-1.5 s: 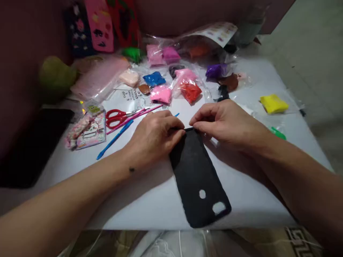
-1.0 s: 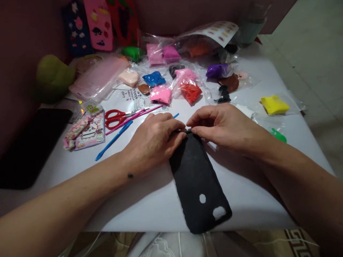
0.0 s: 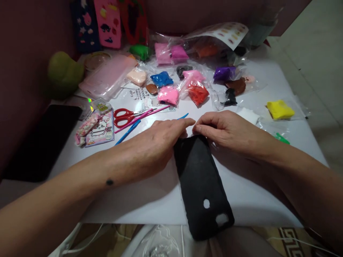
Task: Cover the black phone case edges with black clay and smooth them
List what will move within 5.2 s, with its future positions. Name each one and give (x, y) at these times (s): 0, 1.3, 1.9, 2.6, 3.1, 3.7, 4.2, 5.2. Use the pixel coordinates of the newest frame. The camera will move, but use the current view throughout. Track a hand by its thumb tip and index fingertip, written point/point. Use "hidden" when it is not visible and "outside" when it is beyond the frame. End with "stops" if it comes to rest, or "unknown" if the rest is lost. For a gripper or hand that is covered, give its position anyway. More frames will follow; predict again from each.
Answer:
black clay-covered phone case: (203, 187) (204, 180) (205, 177) (205, 177) (208, 173) (202, 179) (205, 184) (203, 185)
thin black clay strip: (189, 137) (190, 136) (191, 135) (192, 136) (195, 125) (194, 128) (193, 131) (192, 132)
left hand: (167, 142)/(194, 125) (180, 139)/(186, 139) (182, 140)/(187, 140) (182, 138)/(186, 137) (190, 132)/(192, 126) (193, 133)/(195, 129) (190, 133)/(191, 134) (188, 134)/(191, 137)
right hand: (196, 128)/(196, 138) (194, 134)/(193, 134) (202, 115)/(197, 130) (204, 127)/(197, 127) (199, 132)/(195, 123) (197, 135)/(199, 130) (197, 134)/(196, 137) (197, 134)/(195, 139)

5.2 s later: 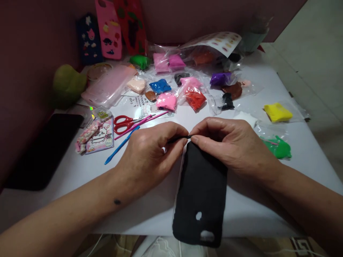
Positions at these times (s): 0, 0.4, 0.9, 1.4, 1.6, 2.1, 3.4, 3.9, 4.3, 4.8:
black clay-covered phone case: (201, 191) (200, 190) (202, 192) (202, 191) (202, 190) (199, 186) (181, 183) (180, 182) (181, 177) (181, 176)
left hand: (185, 140)/(188, 142) (190, 144)/(192, 144) (192, 144)/(193, 146) (187, 146)/(189, 146) (187, 145)/(189, 147) (187, 145)/(188, 146) (188, 142)/(187, 138) (184, 144)/(184, 143) (181, 145)/(181, 145) (181, 145)/(182, 144)
right hand: (195, 139)/(192, 145) (194, 134)/(193, 141) (195, 139)/(200, 145) (194, 138)/(201, 146) (192, 143)/(193, 146) (194, 130)/(198, 142) (193, 136)/(190, 138) (195, 136)/(191, 138) (197, 133)/(190, 129) (190, 144)/(187, 141)

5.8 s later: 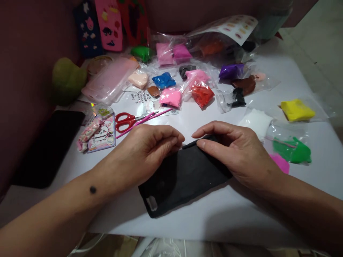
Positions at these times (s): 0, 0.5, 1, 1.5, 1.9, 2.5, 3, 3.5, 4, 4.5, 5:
black clay-covered phone case: (184, 175) (187, 177) (188, 178) (190, 175) (191, 180) (195, 193) (195, 194) (190, 199) (188, 191) (182, 188) (183, 188)
thin black clay strip: (190, 144) (190, 145) (198, 141) (202, 135) (202, 139) (210, 148) (206, 145) (202, 150) (198, 141) (192, 140) (193, 142)
left hand: (181, 142)/(187, 150) (181, 148)/(185, 150) (187, 148)/(186, 150) (187, 145)/(185, 136) (196, 146)/(196, 141) (201, 147)/(201, 147) (199, 152)/(203, 147) (203, 151)/(202, 144) (194, 138)/(191, 134) (188, 140)/(188, 136) (194, 142)/(192, 143)
right hand: (197, 143)/(192, 141) (194, 145)/(192, 143) (201, 149)/(192, 136) (207, 129)/(202, 121) (205, 133)/(201, 124) (205, 138)/(202, 128) (206, 138)/(202, 128) (203, 143)/(199, 129) (203, 140)/(199, 145) (199, 144)/(197, 147) (195, 147)/(197, 151)

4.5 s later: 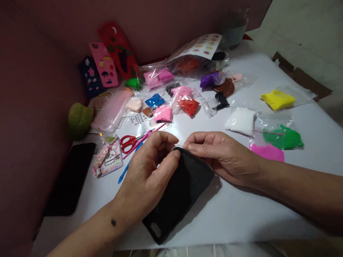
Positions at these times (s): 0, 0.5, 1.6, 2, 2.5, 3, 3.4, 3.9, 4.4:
black clay-covered phone case: (178, 193) (179, 193) (176, 182) (176, 175) (188, 184) (193, 201) (194, 207) (197, 207) (199, 209)
thin black clay strip: (181, 149) (182, 150) (177, 138) (172, 132) (172, 140) (176, 148) (174, 153) (168, 158) (168, 162)
left hand: (179, 149)/(178, 146) (183, 151)/(183, 152) (171, 138)/(171, 130) (167, 135)/(164, 126) (179, 146)/(177, 135) (181, 151)/(191, 152) (179, 155)/(187, 157) (181, 154)/(187, 156) (182, 157)/(190, 156)
right hand: (183, 152)/(188, 154) (182, 156)/(188, 158) (194, 123)/(196, 145) (195, 130)/(190, 140) (189, 135)/(193, 145) (185, 150)/(190, 158) (185, 155)/(193, 163) (182, 156)/(188, 165) (184, 150)/(193, 163)

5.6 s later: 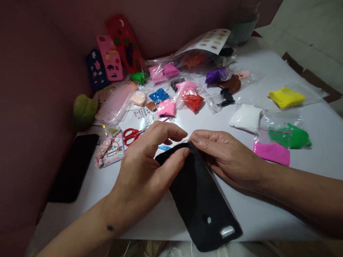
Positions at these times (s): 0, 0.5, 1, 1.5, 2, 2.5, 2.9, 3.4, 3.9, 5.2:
black clay-covered phone case: (199, 196) (200, 201) (196, 203) (197, 204) (199, 195) (207, 191) (200, 182) (196, 178) (194, 174) (181, 171)
thin black clay strip: (170, 150) (172, 150) (171, 151) (172, 151) (181, 141) (186, 137) (170, 139) (173, 129) (172, 129) (171, 118)
left hand: (182, 148)/(186, 140) (187, 150)/(191, 145) (185, 153)/(190, 150) (187, 154)/(189, 148) (181, 142)/(186, 134) (184, 145)/(193, 133) (171, 124)/(176, 126) (185, 137)/(182, 129) (186, 136)/(180, 128) (185, 145)/(184, 130)
right hand: (189, 137)/(197, 154) (185, 141)/(193, 159) (182, 146)/(196, 163) (182, 151)/(196, 163) (187, 137)/(197, 152) (192, 133)/(199, 147) (192, 128)/(198, 140) (195, 126)/(203, 137) (195, 126)/(202, 137) (205, 108)/(205, 129)

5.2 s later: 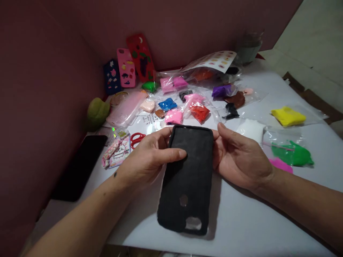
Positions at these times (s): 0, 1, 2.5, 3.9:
thin black clay strip: (181, 127) (197, 146) (190, 152) (193, 154)
left hand: (194, 154)/(192, 139) (194, 168)/(195, 141) (182, 157)/(185, 158) (188, 158)/(195, 154)
right hand: (213, 121)/(212, 140) (201, 159)/(200, 143) (197, 154)/(195, 148) (196, 154)/(198, 141)

